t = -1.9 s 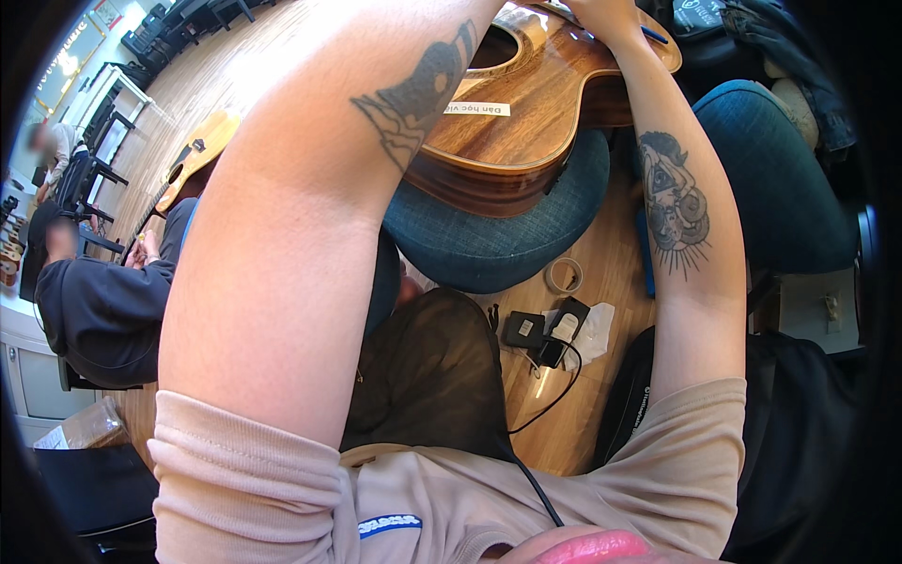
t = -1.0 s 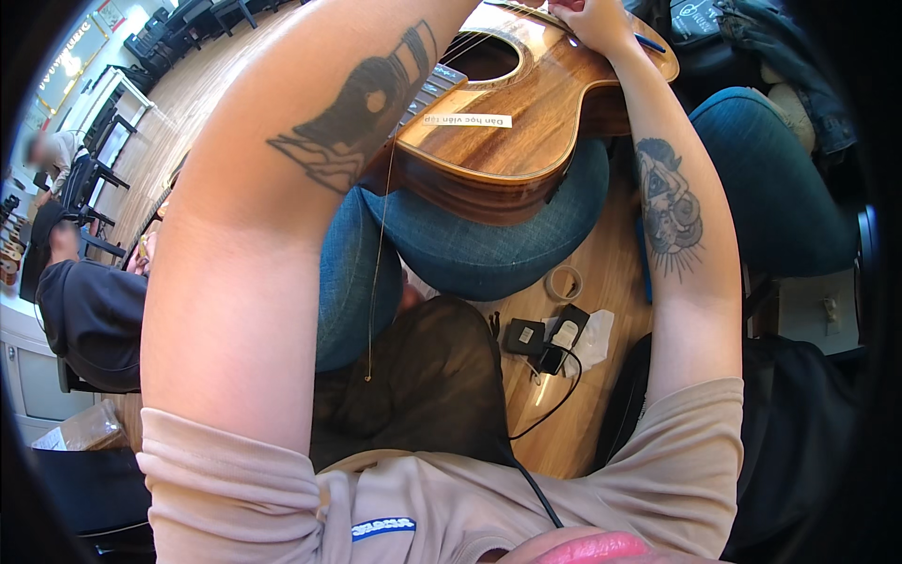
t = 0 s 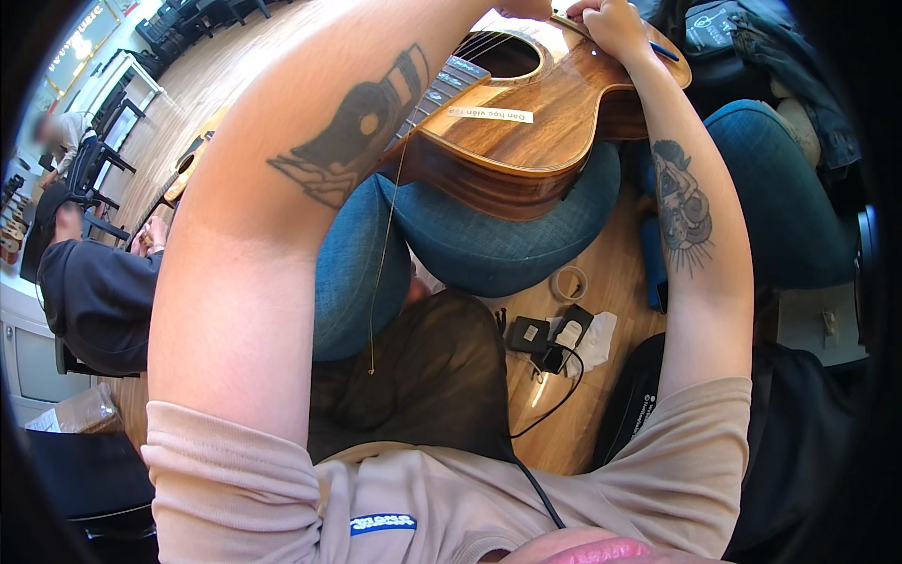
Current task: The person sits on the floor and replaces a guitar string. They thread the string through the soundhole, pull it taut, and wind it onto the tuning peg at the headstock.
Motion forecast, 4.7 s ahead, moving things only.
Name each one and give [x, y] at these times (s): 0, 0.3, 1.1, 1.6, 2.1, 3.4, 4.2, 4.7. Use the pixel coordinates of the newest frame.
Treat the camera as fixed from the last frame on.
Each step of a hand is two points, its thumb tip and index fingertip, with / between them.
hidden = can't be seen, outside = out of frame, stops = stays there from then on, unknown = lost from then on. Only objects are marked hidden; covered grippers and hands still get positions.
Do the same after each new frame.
bronze guitar string: [402, 164] [394, 174] [394, 206] [386, 226] [380, 239] [240, 368] [196, 424] [204, 431]
left hand: [545, 7]/outside [546, 13]/[537, 4] [552, 19]/[541, 8] [551, 29]/[539, 17] [550, 39]/[535, 26] [256, 296]/[277, 301] [178, 440]/[176, 425] [201, 439]/[188, 431]
right hand: [591, 14]/[570, 12] [586, 12]/[569, 11] [587, 14]/[581, 14] [570, 11]/[576, 9] [565, 13]/[572, 13] [276, 295]/[239, 276] [214, 411]/[200, 407] [220, 424]/[200, 423]

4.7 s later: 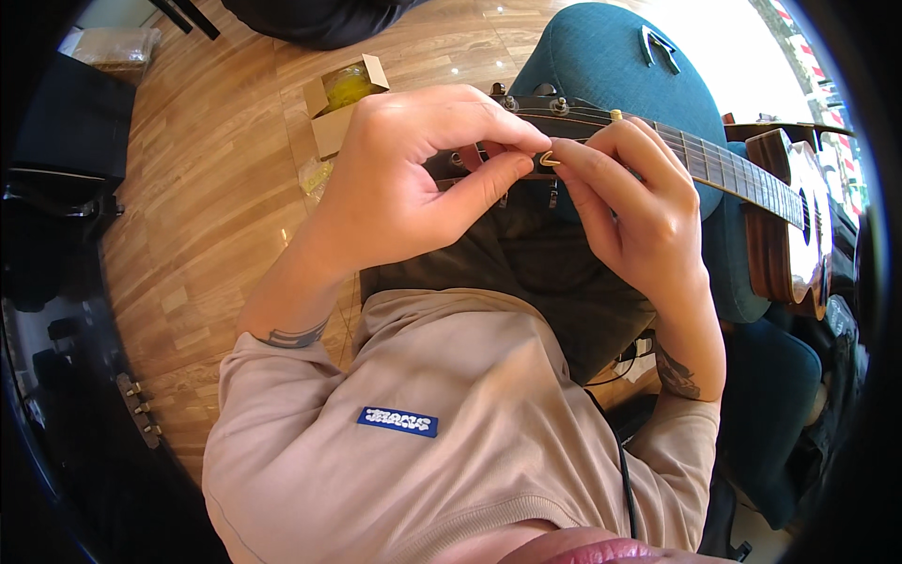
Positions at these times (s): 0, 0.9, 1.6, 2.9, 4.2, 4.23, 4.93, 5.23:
bronze guitar string: [550, 161] [706, 201] [694, 200] [675, 185] [664, 179] [663, 178] [664, 187] [661, 194]
left hand: [515, 159]/[539, 139] [503, 215]/[512, 209] [490, 190]/[490, 187] [494, 159]/[483, 155] [490, 163]/[494, 153] [489, 166]/[497, 150] [502, 161]/[496, 155] [517, 179]/[498, 177]
right hand: [566, 176]/[563, 151] [570, 235]/[550, 194] [543, 207]/[541, 184] [539, 189]/[531, 162] [538, 172]/[536, 164] [539, 170]/[538, 163] [543, 176]/[537, 167] [543, 193]/[538, 182]

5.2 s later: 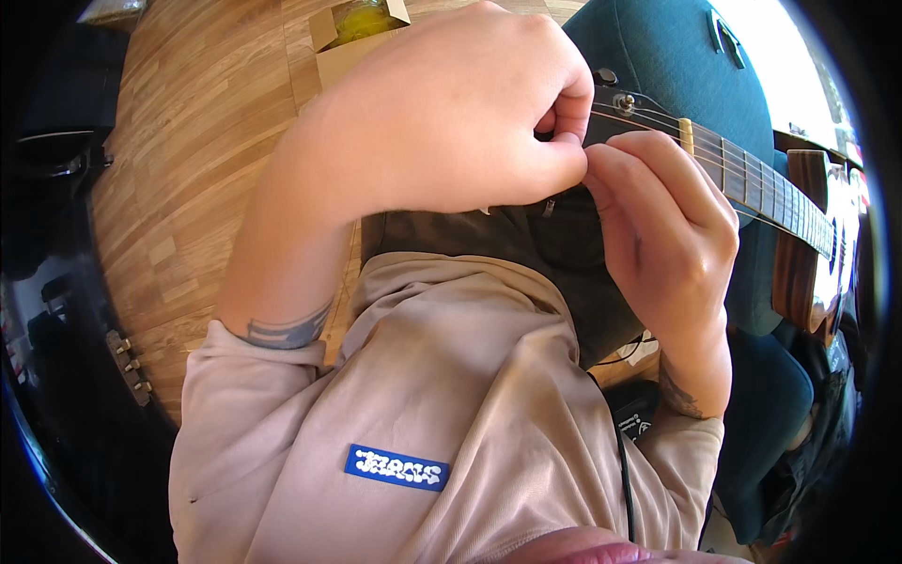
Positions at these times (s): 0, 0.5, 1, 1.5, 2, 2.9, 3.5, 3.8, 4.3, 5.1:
bronze guitar string: [750, 216] [748, 226] [737, 208] [735, 206] [737, 211] [575, 178] [621, 174] [629, 169] [608, 139] [643, 174]
left hand: [589, 153]/[559, 144] [556, 160]/[546, 153] [530, 163]/[525, 150] [529, 169]/[525, 152] [529, 170]/[543, 156] [536, 180]/[555, 158] [547, 177]/[572, 153] [546, 171]/[576, 144] [551, 170]/[576, 146] [560, 171]/[579, 155]
right hand: [602, 171]/[603, 158] [605, 185]/[612, 174] [599, 195]/[600, 174] [595, 210]/[595, 170] [594, 203]/[598, 174] [608, 177]/[614, 169] [619, 172]/[623, 162] [629, 166]/[628, 154] [639, 140]/[641, 132] [626, 188]/[632, 173]

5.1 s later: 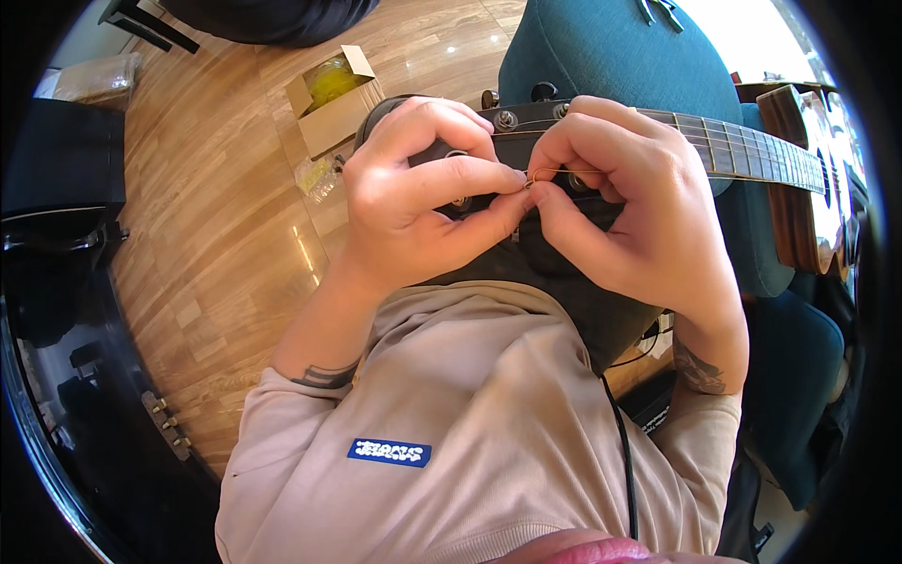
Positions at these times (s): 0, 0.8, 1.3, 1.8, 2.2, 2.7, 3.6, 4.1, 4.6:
bronze guitar string: [578, 172] [538, 183] [534, 184] [714, 179] [719, 181] [534, 190] [540, 165] [536, 176] [542, 173]
left hand: [508, 189]/[512, 172] [506, 179]/[515, 163] [510, 190]/[512, 169] [512, 179]/[517, 168] [514, 190]/[517, 169] [504, 191]/[517, 171] [456, 164]/[458, 103] [507, 179]/[461, 104] [515, 182]/[483, 123]
right hand: [563, 190]/[562, 175] [561, 182]/[561, 172] [560, 178]/[553, 167] [562, 176]/[558, 167] [559, 192]/[565, 180] [559, 189]/[561, 179] [558, 157]/[554, 144] [549, 167]/[557, 155] [560, 166]/[557, 156]

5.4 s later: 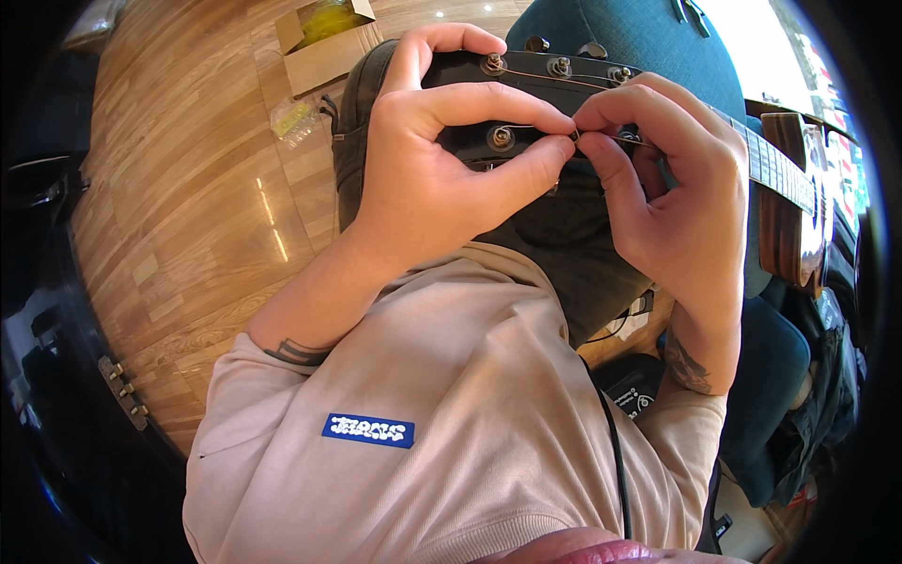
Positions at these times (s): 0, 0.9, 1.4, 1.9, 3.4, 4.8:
bronze guitar string: [627, 140] [740, 199] [662, 156] [636, 136] [655, 145] [763, 191]
left hand: [543, 154]/[549, 123] [543, 157]/[552, 120] [533, 148]/[551, 124] [534, 149]/[550, 122] [541, 140]/[568, 118] [562, 144]/[579, 99]
right hand: [599, 128]/[599, 123] [603, 157]/[605, 137] [643, 143]/[651, 122] [649, 133]/[658, 132] [617, 139]/[624, 120] [622, 135]/[610, 121]

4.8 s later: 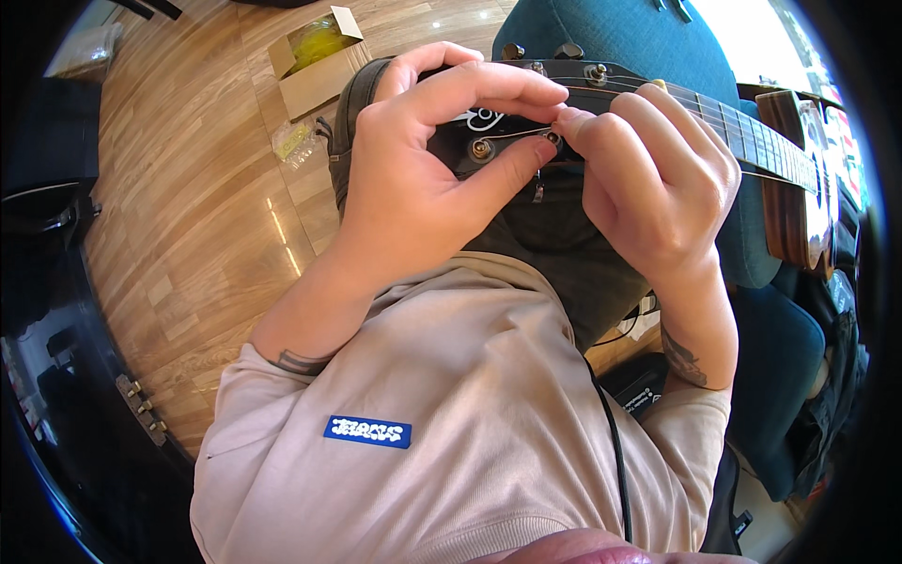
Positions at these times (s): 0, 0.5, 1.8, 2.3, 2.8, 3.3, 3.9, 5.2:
bronze guitar string: [747, 173] [750, 172] [550, 125] [546, 124] [545, 125] [545, 122] [552, 117] [608, 120]
left hand: [539, 150]/[549, 103] [530, 144]/[545, 123] [525, 141]/[525, 129] [516, 137]/[524, 115] [512, 144]/[527, 118] [513, 142]/[522, 119] [519, 141]/[531, 110] [522, 145]/[527, 123]
right hand: [598, 134]/[580, 122] [598, 139]/[585, 128] [589, 93]/[587, 102] [583, 94]/[589, 105] [584, 100]/[590, 107] [572, 98]/[577, 106] [582, 119]/[578, 108] [564, 119]/[612, 109]

